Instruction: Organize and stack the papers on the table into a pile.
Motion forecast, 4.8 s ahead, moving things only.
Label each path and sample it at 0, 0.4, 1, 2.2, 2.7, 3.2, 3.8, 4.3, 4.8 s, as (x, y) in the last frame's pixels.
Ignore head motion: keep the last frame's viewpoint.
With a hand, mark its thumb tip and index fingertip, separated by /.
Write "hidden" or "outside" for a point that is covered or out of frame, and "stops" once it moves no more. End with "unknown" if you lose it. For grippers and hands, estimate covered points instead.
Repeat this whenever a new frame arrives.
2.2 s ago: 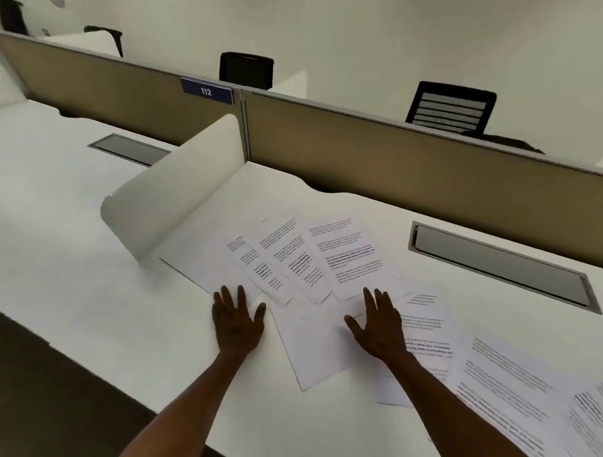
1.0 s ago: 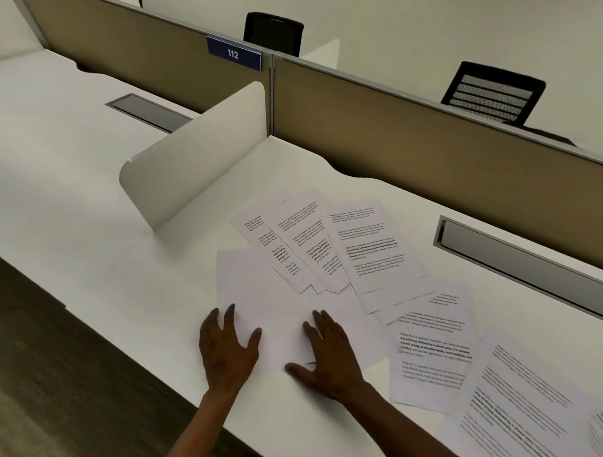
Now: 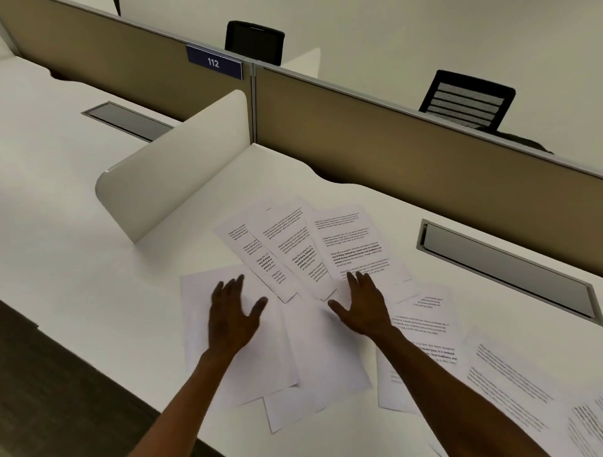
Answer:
stack of printed papers: (316, 250) (319, 244) (307, 242) (309, 236) (324, 238) (322, 235) (341, 187) (347, 217) (352, 215)
left hand: (262, 297)/(237, 275) (299, 284)/(274, 262) (288, 252)/(257, 233) (295, 224)/(258, 214) (297, 217)/(261, 217) (295, 218)/(265, 218) (311, 195)/(308, 184) (321, 224)/(313, 210) (326, 220)/(315, 210)
right hand: (330, 299)/(352, 271) (321, 299)/(341, 272) (330, 277)/(347, 257) (335, 265)/(356, 239) (335, 261)/(364, 227) (345, 234)/(343, 227) (368, 213)/(371, 204) (369, 242)/(370, 231) (379, 233)/(390, 218)

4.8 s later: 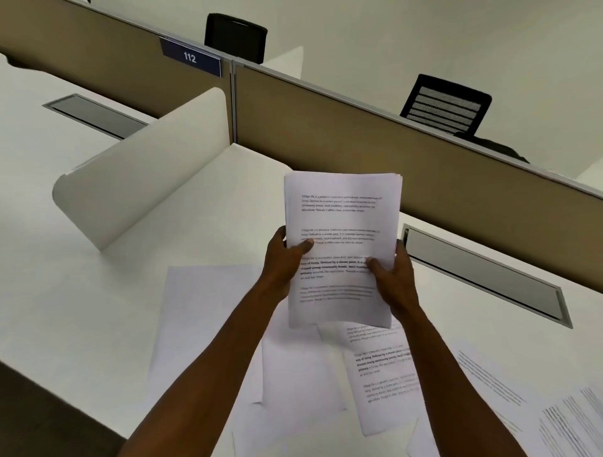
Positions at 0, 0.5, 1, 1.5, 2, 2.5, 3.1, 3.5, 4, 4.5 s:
stack of printed papers: (341, 249) (389, 350) (390, 354) (384, 349) (388, 354) stops
white sheet with blank back: (207, 335) (207, 335) (207, 335) (207, 335) (207, 335) (234, 338) (254, 354) (263, 368) (286, 375) (290, 366)
white sheet with blank back: (297, 377) (297, 377) (297, 377) (297, 377) (297, 377) (302, 376) (265, 405) (270, 416) (279, 415) (297, 393)
left hand: (313, 243)/(302, 232) (381, 332)/(350, 322) (375, 319)/(349, 301) (358, 319)/(343, 284) (358, 321)/(340, 284) (247, 364)/(212, 330) (260, 377)/(221, 344) (231, 339)/(202, 334) (240, 347)/(245, 329) (258, 321)/(252, 314)
right hand: (368, 258)/(379, 243) (409, 340)/(414, 327) (402, 349)/(418, 334) (407, 338)/(417, 334) (434, 344)/(459, 329) (300, 359)/(313, 330) (281, 367)/(297, 324) (292, 374)/(295, 338) (238, 391)/(263, 350) (289, 356)/(290, 335)

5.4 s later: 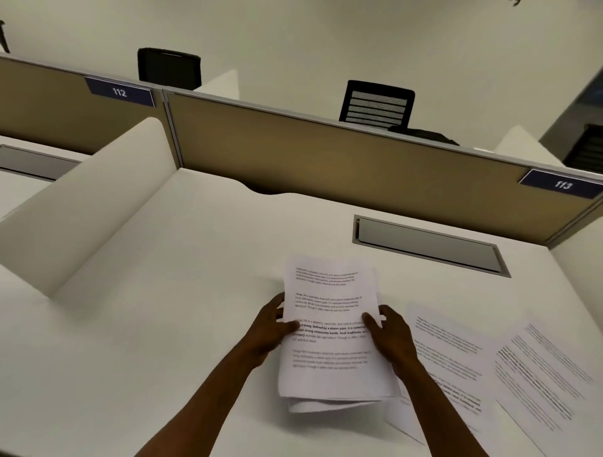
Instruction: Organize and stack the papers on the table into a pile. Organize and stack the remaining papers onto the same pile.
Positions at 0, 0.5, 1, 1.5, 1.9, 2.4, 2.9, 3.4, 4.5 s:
white sheet with blank back: (333, 328) (341, 310) hidden hidden hidden hidden hidden hidden hidden
printed sheet of paper: (446, 372) (446, 372) (446, 372) (456, 374) (501, 404) (549, 391) (413, 301) (366, 309) hidden
printed sheet of paper: (545, 379) (545, 379) (545, 379) (545, 379) (545, 379) (545, 379) (545, 379) (545, 379) (576, 387)
left hand: (301, 324)/(295, 294) (319, 309)/(299, 277) (368, 344)/(363, 309) (426, 451)/(419, 391) outside/(441, 409) (430, 366)/(411, 355) (344, 303)/(344, 295) (323, 303)/(300, 288) (504, 381)/(472, 342)
right hand: (364, 312)/(369, 307) (371, 314)/(391, 294) (421, 352)/(440, 339) (444, 405)/(484, 404) (486, 418)/(498, 421) (495, 366)/(497, 342) (417, 311)/(421, 294) (381, 331)/(392, 313) (521, 428)/(550, 421)

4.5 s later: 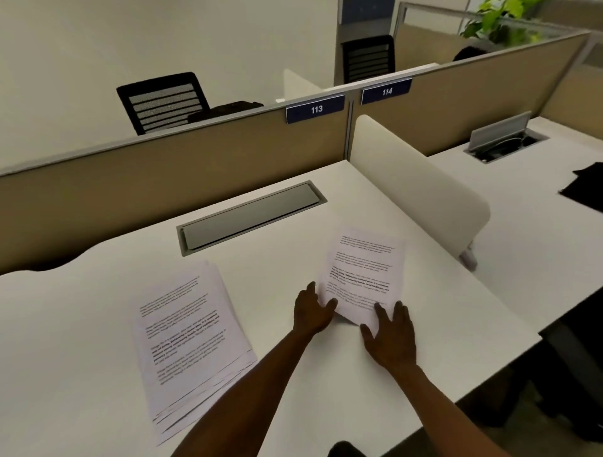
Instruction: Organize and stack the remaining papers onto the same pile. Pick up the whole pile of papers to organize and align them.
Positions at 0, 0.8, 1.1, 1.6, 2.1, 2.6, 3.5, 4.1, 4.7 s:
stack of printed papers: (188, 341) (188, 341) (188, 341) (188, 341) (189, 330) (198, 334) (197, 333) (222, 345) (219, 249)
printed sheet of paper: (363, 278) (350, 280) (266, 303) (47, 384) (28, 380) hidden hidden hidden hidden
left hand: (337, 300)/(311, 282) (314, 303)/(312, 280) (264, 310)/(257, 287) (185, 340)/(169, 325) (176, 343)/(143, 353) (171, 340)/(160, 348) (174, 337)/(173, 325) (194, 337)/(187, 341) (194, 282)/(189, 269)
right hand: (363, 325)/(381, 304) (376, 315)/(385, 311) (338, 310)/(336, 294) (247, 309)/(248, 295) (217, 327)/(238, 304) (235, 332)/(247, 309) (236, 311)/(253, 296) (249, 314)/(257, 311) (267, 263)/(267, 247)

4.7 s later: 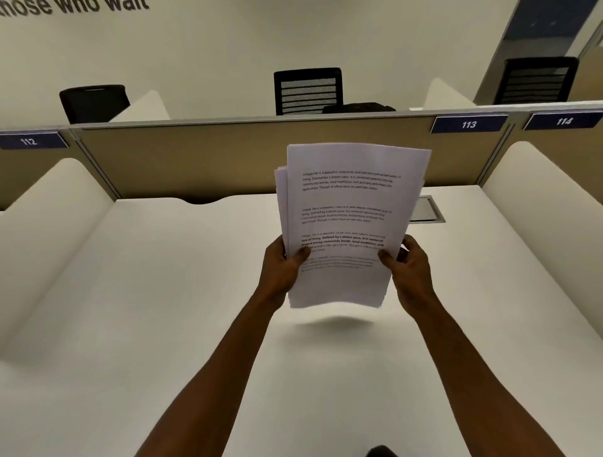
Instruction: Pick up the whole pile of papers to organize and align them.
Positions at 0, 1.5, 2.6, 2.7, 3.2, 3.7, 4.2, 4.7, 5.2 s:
stack of printed papers: (345, 226) (335, 262) (330, 285) (331, 293) (329, 289) (327, 278) (319, 262) (330, 258) (325, 276)
left hand: (309, 250)/(306, 238) (299, 252)/(261, 225) (280, 275)/(282, 265) (283, 291)/(285, 281) (277, 295)/(279, 287) (271, 267)/(230, 237) (296, 240)/(299, 244) (289, 247)/(296, 250) (290, 272)/(295, 268)
right hand: (377, 254)/(383, 239) (373, 276)/(373, 268) (374, 285)/(374, 276) (370, 302)/(371, 292) (369, 302)/(371, 292) (373, 279)/(372, 272) (368, 246)/(365, 244) (365, 253)/(365, 239) (347, 281)/(350, 269)

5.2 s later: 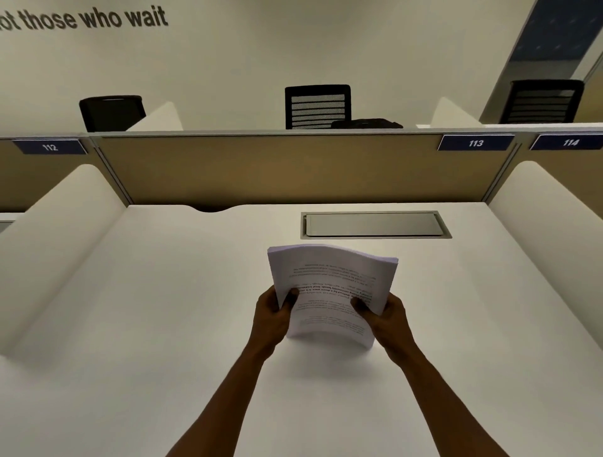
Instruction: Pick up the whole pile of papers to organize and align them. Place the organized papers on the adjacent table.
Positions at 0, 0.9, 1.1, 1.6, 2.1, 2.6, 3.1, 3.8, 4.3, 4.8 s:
stack of printed papers: (332, 293) (336, 280) (328, 291) (331, 289) (319, 305) (317, 315) (336, 302) (392, 266) (429, 280) (481, 274)
left hand: (296, 288)/(301, 284) (318, 254)/(302, 193) (301, 262)/(300, 259) (283, 274)/(286, 269) (275, 305)/(272, 294) (279, 322)/(273, 309) (317, 276)/(310, 235) (351, 237)/(357, 244) (397, 266)/(386, 251) (449, 263)/(438, 245)
right hand: (353, 300)/(355, 287) (364, 286)/(358, 276) (358, 285)/(352, 283) (378, 303)/(380, 286) (362, 311)/(365, 299) (362, 327)/(364, 313) (375, 288)/(369, 276) (459, 270)/(447, 256) (472, 284)/(468, 273) (518, 266)/(518, 253)

